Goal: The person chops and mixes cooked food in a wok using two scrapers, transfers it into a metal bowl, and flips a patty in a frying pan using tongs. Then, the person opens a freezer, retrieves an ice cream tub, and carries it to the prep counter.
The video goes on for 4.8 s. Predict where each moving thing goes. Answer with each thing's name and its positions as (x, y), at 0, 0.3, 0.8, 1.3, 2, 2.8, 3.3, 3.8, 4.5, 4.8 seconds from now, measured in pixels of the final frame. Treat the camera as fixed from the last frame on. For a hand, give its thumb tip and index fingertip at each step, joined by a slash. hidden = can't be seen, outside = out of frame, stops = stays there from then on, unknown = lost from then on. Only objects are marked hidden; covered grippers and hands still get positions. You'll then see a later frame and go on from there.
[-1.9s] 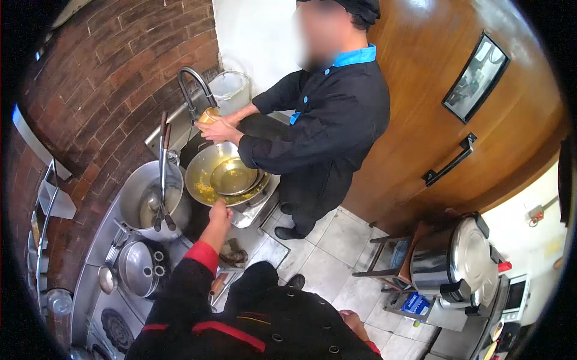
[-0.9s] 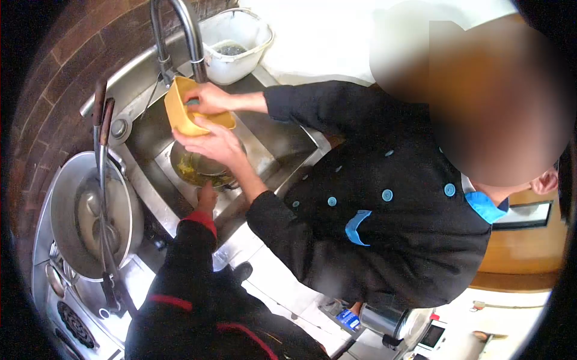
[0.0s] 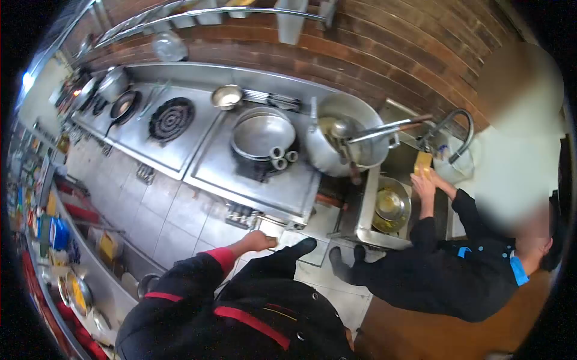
folded brown cardboard pot holder: (272, 241) (190, 259) (151, 257) (104, 236) (119, 256) (79, 190) (79, 186) (79, 165) (82, 161) (83, 154)
left hand: (276, 243)/(264, 244) (196, 256)/(196, 261) (150, 253)/(154, 260) (106, 233)/(108, 236) (118, 251)/(122, 257) (81, 188)/(81, 190) (82, 184)/(82, 187) (82, 163)/(82, 165) (85, 160)/(84, 162) (86, 153)/(85, 156)
right hand: (324, 317)/(324, 310) (316, 310)/(311, 302) (217, 230)/(220, 226) (172, 213)/(173, 212) (121, 173)/(121, 174) (140, 143)/(141, 144) (151, 117)/(152, 117) (200, 91)/(201, 92) (203, 89)/(204, 90) (208, 91)/(209, 93)

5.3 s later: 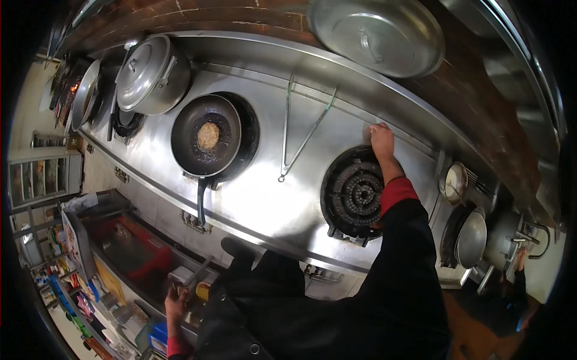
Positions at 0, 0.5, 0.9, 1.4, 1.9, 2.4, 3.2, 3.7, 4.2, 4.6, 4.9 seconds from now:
folded brown cardboard pot holder: (179, 290) (184, 301) (213, 332) (315, 346) (383, 322) (381, 303) (351, 355) (305, 354) (252, 344) (204, 316) (172, 295)
small yellow food scrap: hidden (379, 115) (257, 137) outside outside hidden hidden hidden hidden hidden hidden
left hand: (185, 289)/(180, 287) (190, 298)/(187, 293) (214, 330)/(214, 329) (313, 345)/(319, 342) (378, 325)/(380, 319) (379, 307)/(377, 302) (346, 357)/(350, 352) (340, 332)/(339, 334) (247, 342)/(252, 340) (203, 315)/(206, 313) (172, 295)/(174, 293)
right hand: (372, 127)/(372, 125) (380, 103)/(378, 99) (255, 135)/(250, 130) outside outside outside outside (244, 293)/(247, 290) (170, 304)/(166, 306) outside outside

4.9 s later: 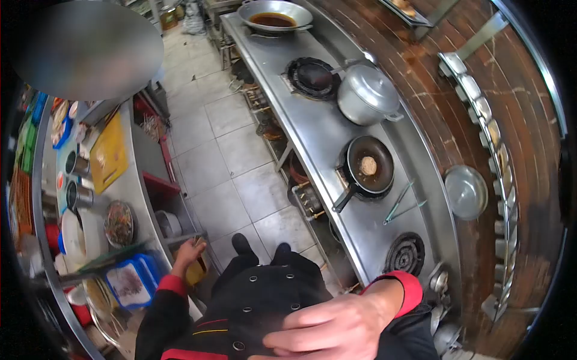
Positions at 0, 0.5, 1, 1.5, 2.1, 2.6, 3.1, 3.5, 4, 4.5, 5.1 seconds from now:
folded brown cardboard pot holder: (198, 241) (208, 248) (237, 249) hidden hidden hidden hidden (234, 257) (236, 255) (233, 255) (229, 255)
metal tongs with teal tips: (403, 205) (403, 205) (404, 208) (390, 203) (381, 194) (377, 194) (374, 182) (375, 181) (388, 191) (390, 186) (394, 189)
left hand: (204, 243)/(198, 241) (213, 242)/(212, 246) (243, 246)/(236, 251) (244, 236)/(237, 242) (242, 252)/(237, 256) (242, 252)/(236, 259) (243, 246)/(236, 252) (242, 252)/(238, 259) (245, 252)/(239, 255) (241, 249)/(233, 251) (237, 249)/(231, 251)
right hand: outside (387, 216)/(393, 213) (390, 213)/(405, 217) (395, 216)/(383, 221) (386, 201)/(378, 209) (381, 197)/(372, 204) (376, 187)/(366, 193) (377, 185)/(366, 191) (394, 197)/(386, 206) (397, 191)/(391, 201) (404, 195)/(396, 200)

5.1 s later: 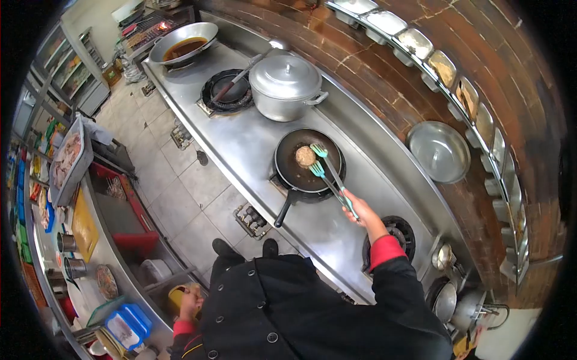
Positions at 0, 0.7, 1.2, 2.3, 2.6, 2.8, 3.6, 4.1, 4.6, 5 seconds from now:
folded brown cardboard pot holder: (192, 290) (192, 290) (192, 295) (196, 292) (194, 282) (193, 287) (202, 325) outside outside hidden
metal tongs with teal tips: (334, 183) (315, 171) (324, 172) (328, 201) (377, 197) (382, 196) hidden hidden hidden hidden
left hand: (197, 283)/(194, 286) (198, 283)/(197, 288) (200, 292)/(201, 297) (200, 286)/(201, 291) (197, 275)/(197, 281) (195, 284)/(192, 286) (206, 324)/(204, 324) outside outside unknown
right hand: (346, 187)/(341, 194) (322, 181)/(317, 184) (334, 194)/(334, 188) (338, 228)/(345, 212) (365, 211)/(378, 208) (368, 206)/(382, 208) (254, 277)/(248, 270) (237, 312)/(231, 309) (235, 315)/(232, 309) (226, 302)/(226, 300)

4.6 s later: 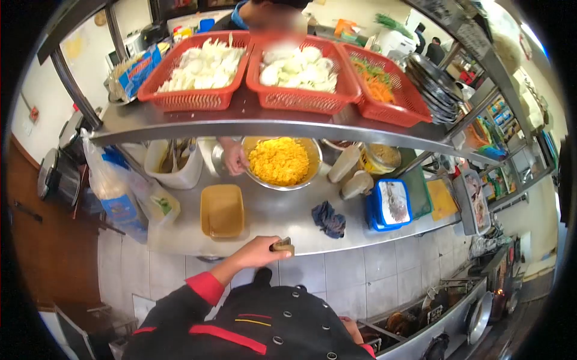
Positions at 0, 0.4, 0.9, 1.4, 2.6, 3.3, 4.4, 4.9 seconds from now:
folded brown cardboard pot holder: (282, 246) (260, 176) hidden hidden hidden hidden hidden hidden
left hand: (288, 253)/(279, 246) (276, 198)/(260, 160) unknown
right hand: (337, 317)/(338, 313) (337, 304)/(337, 302) (346, 270)/(344, 268) (323, 261)/(321, 260) (360, 286)/(357, 284) (335, 327)/(336, 328) outside outside

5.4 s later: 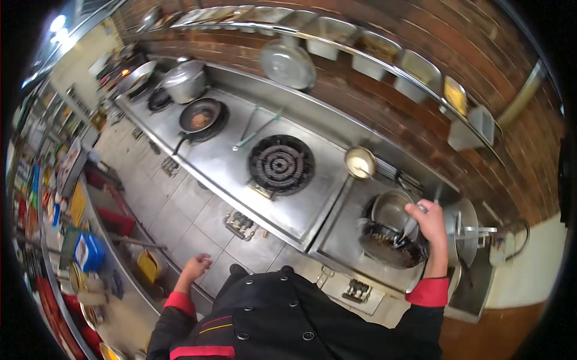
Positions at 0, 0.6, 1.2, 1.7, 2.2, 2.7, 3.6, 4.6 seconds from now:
small steel wok pan with handle: (390, 245) (274, 153) (277, 156) (277, 156) hidden hidden hidden hidden
left hand: (209, 260)/(208, 255) (201, 318)/(201, 319) (131, 254)/(131, 252) (142, 257)/(144, 259) (115, 208)/(116, 211) (76, 148)/(77, 149) (82, 119)/(84, 119) (69, 118)/(70, 119)
right hand: (409, 206)/(416, 213) (278, 173)/(287, 165) (218, 219)/(225, 211) (180, 204)/(182, 205) (115, 159)/(114, 159) (129, 148)/(130, 150) (93, 117)/(93, 118) (84, 114)/(84, 115)

